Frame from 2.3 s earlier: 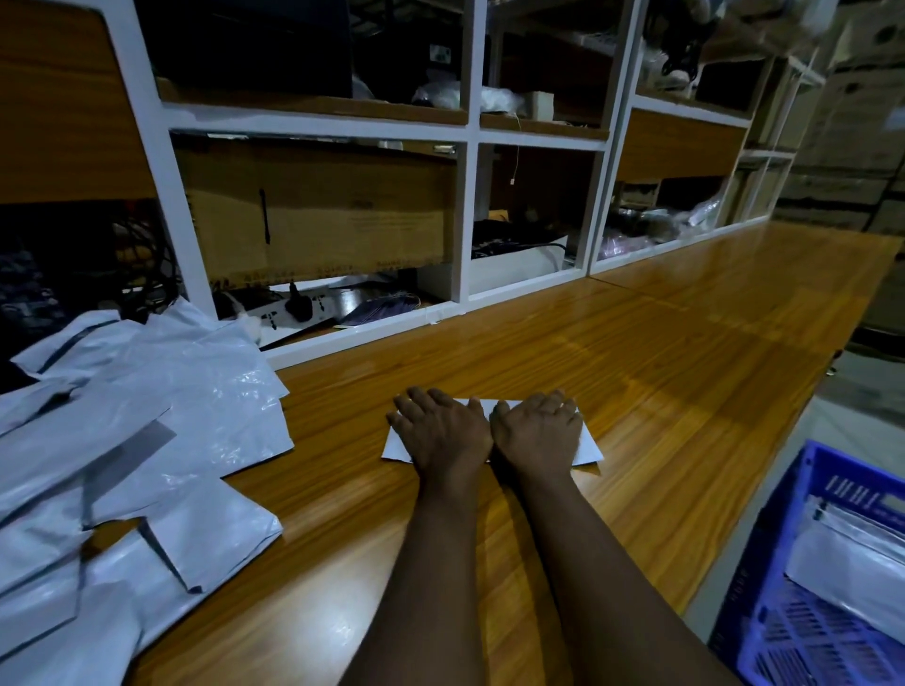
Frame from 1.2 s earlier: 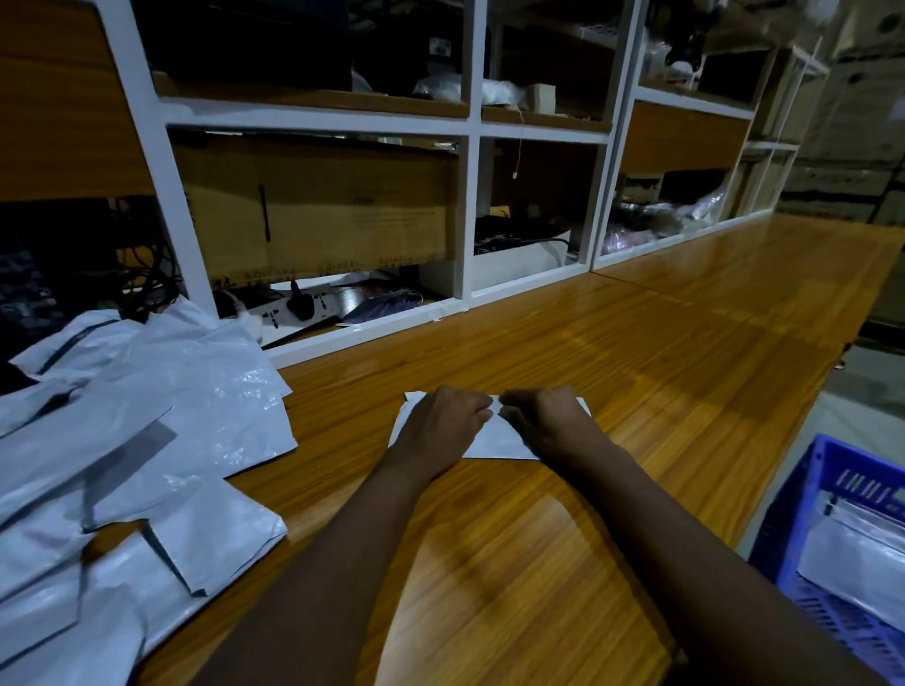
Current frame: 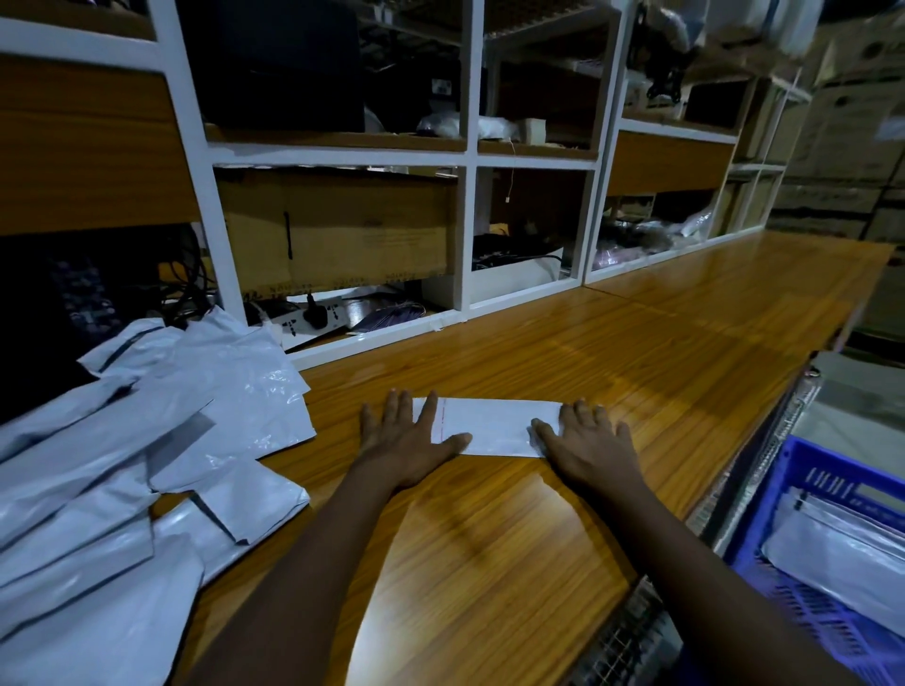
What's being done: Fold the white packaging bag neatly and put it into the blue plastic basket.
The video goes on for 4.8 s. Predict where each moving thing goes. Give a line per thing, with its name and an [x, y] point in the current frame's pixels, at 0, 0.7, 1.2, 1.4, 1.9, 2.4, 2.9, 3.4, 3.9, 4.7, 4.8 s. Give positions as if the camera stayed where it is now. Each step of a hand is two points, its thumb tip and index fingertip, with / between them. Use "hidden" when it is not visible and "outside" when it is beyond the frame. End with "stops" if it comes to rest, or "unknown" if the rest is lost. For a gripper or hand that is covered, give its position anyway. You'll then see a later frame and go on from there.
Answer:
white packaging bag: [495, 427] [492, 423] [491, 424] [490, 421] [490, 421] [487, 421] [491, 421] [499, 415] [517, 419] [892, 486] outside
left hand: [467, 435]/[431, 386] [454, 459]/[439, 419] [473, 428]/[474, 390] [466, 427]/[464, 396] [446, 415]/[431, 386] [460, 453]/[468, 432] [456, 445]/[455, 421] [469, 427]/[465, 415] [478, 405]/[481, 403] [846, 425]/[839, 419] [883, 442]/[878, 435]
right hand: [535, 422]/[557, 406] [519, 464]/[528, 436] [482, 441]/[485, 396] [490, 434]/[490, 406] [537, 433]/[546, 425] [521, 454]/[510, 442] [529, 442]/[527, 433] [538, 439]/[539, 423] [543, 408]/[542, 412] outside outside

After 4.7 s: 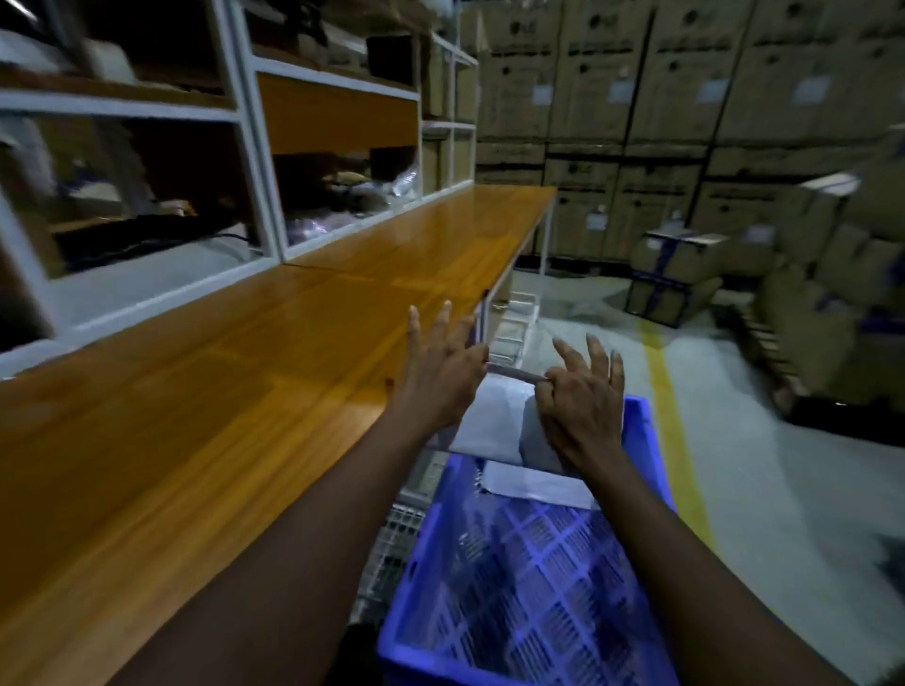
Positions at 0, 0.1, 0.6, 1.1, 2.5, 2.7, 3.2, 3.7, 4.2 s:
white packaging bag: [505, 417] [527, 425] [552, 486] [547, 490] [552, 452] stops
left hand: [475, 366]/[472, 361] [507, 371]/[506, 363] [518, 444]/[521, 444] [535, 472]/[540, 425] [428, 429]/[398, 359] [243, 476]/[198, 412] outside unknown
right hand: [547, 382]/[548, 397] [570, 390]/[569, 403] [577, 459]/[589, 467] [567, 500]/[572, 453] [462, 398]/[479, 353] [284, 428]/[308, 367] outside outside outside

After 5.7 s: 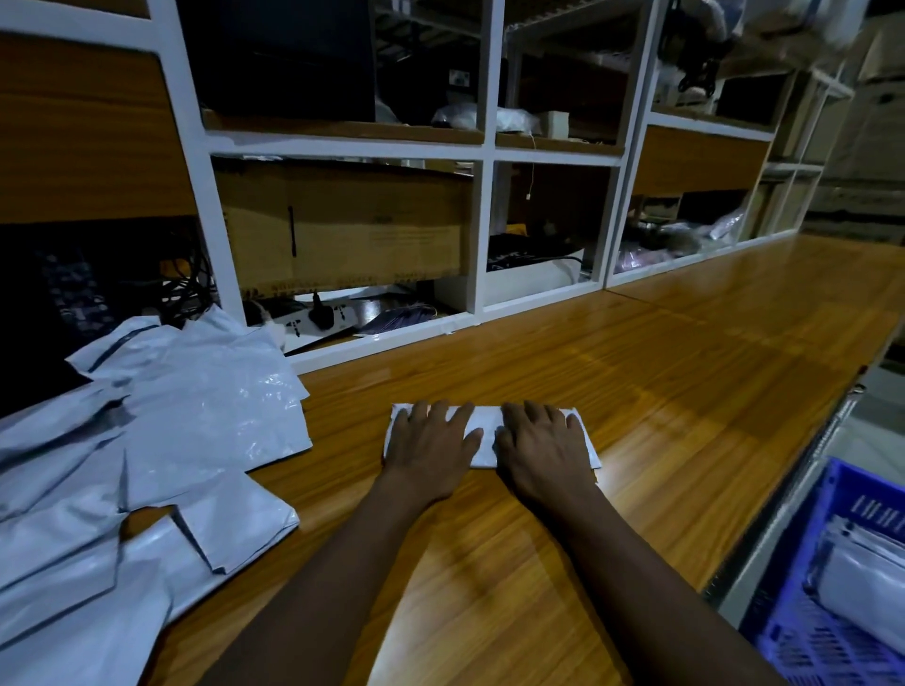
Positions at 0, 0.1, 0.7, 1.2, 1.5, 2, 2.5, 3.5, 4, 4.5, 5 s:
left hand: [475, 430]/[470, 397] [467, 425]/[466, 397] [486, 436]/[488, 391] [483, 425]/[486, 396] [474, 417]/[476, 398] [454, 410]/[440, 399] [445, 409]/[434, 389] [495, 443]/[480, 400] [486, 457]/[451, 398] [466, 416]/[449, 386] [493, 424]/[485, 386]
right hand: [501, 439]/[513, 430] [511, 438]/[525, 426] [488, 437]/[497, 415] [492, 437]/[503, 430] [499, 432]/[517, 440] [522, 422]/[540, 422] [544, 429]/[553, 419] [504, 438]/[496, 401] [503, 459]/[525, 401] [517, 428]/[543, 401] [474, 431]/[486, 398]

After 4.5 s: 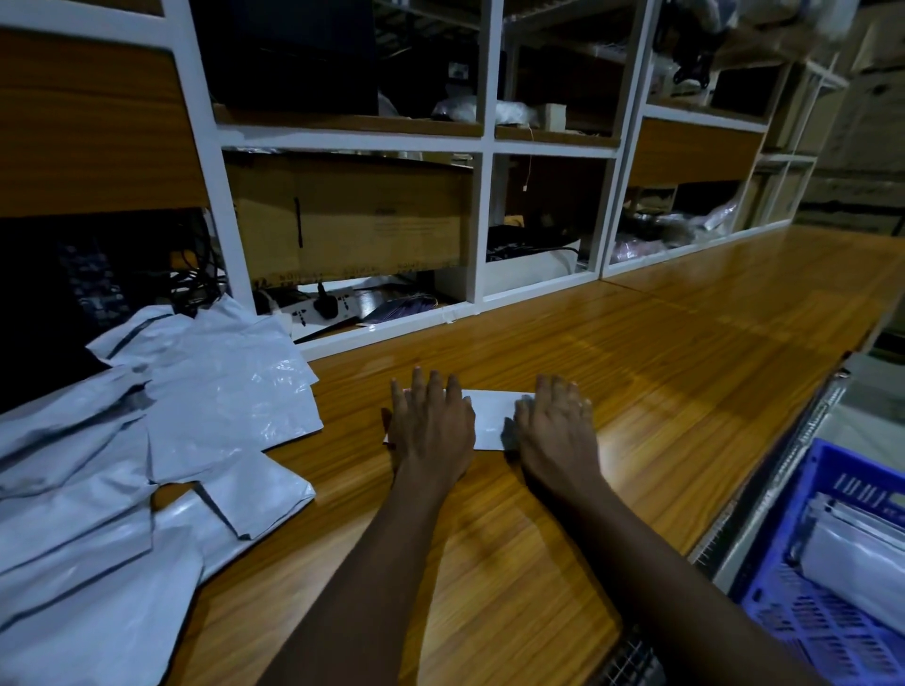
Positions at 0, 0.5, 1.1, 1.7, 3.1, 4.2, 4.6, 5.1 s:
left hand: [469, 398]/[452, 370] [494, 406]/[486, 371] [477, 398]/[479, 387] [441, 414]/[442, 387] [461, 452]/[446, 409] [460, 400]/[440, 379] [464, 453]/[473, 410] [469, 401]/[462, 382]
right hand: [517, 409]/[542, 384] [476, 414]/[487, 382] [480, 411]/[488, 381] [506, 396]/[521, 413] [547, 456]/[557, 431] [537, 410]/[566, 405] [498, 413]/[506, 416] [506, 416]/[521, 424]

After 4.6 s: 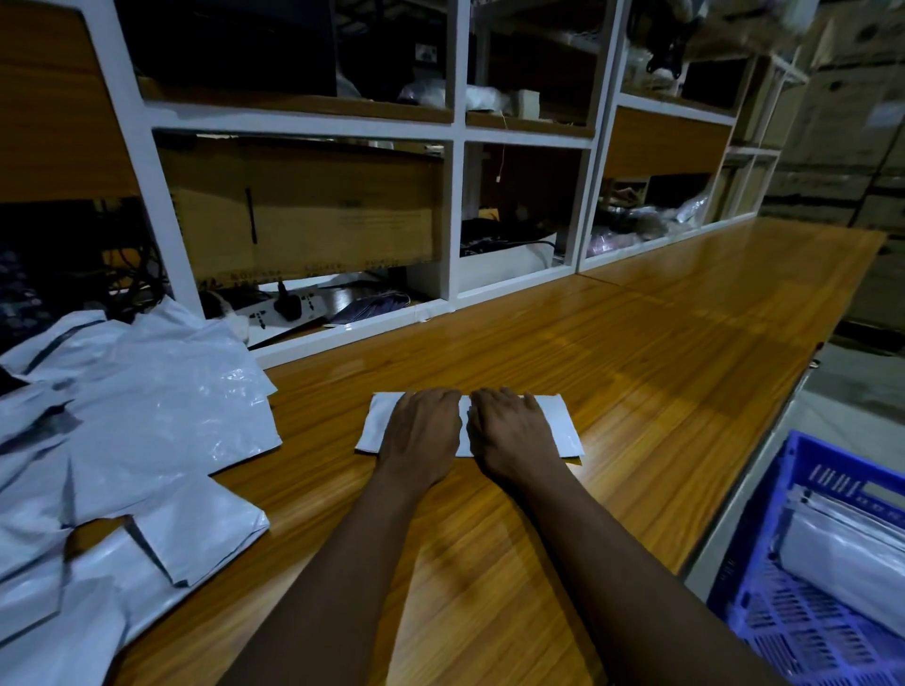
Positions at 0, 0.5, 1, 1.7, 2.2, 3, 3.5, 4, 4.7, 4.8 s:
white packaging bag: [468, 424] [469, 425] [471, 425] [470, 424] [472, 423] [518, 420] [815, 477] outside [870, 582] [873, 582]
left hand: [440, 463]/[448, 416] [444, 408]/[437, 386] [445, 432]/[440, 387] [435, 461]/[418, 414] [446, 445]/[447, 438] [485, 406]/[480, 404] [776, 399]/[754, 406] outside/[896, 506] [845, 535]/[846, 523] [856, 554]/[866, 517]
right hand: [475, 420]/[484, 421] [484, 423]/[499, 429] [496, 453]/[511, 426] [511, 451]/[531, 438] [503, 445]/[499, 439] [547, 409]/[551, 423] [862, 433]/[838, 452] outside outside outside

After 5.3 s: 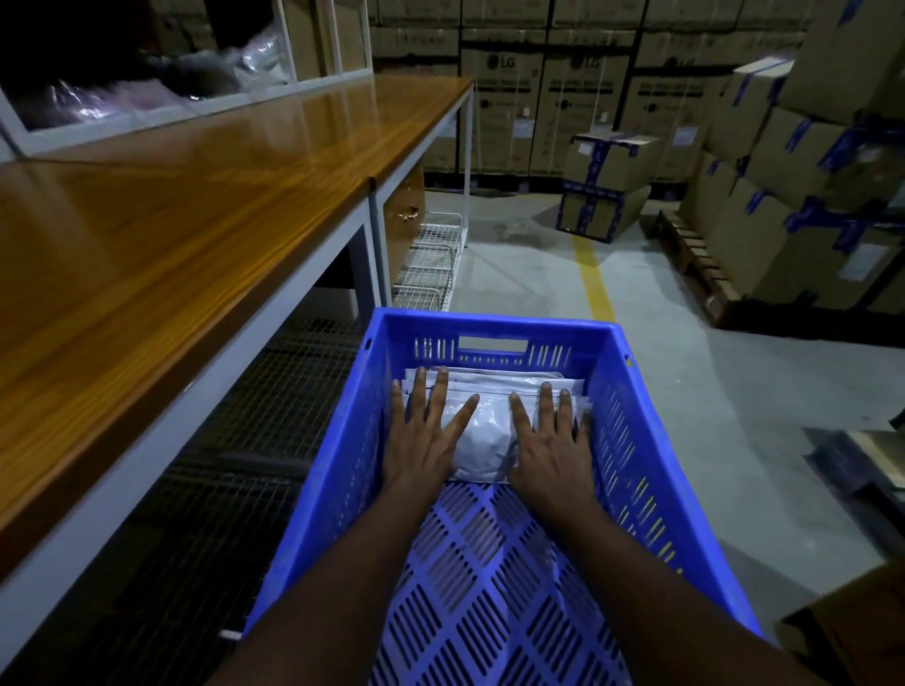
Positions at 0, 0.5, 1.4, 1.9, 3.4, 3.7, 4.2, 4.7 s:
white packaging bag: [488, 440] [453, 440] stops
left hand: [469, 451]/[473, 381] [460, 401]/[457, 311] unknown
right hand: [504, 452]/[519, 400] [489, 419]/[519, 351] unknown

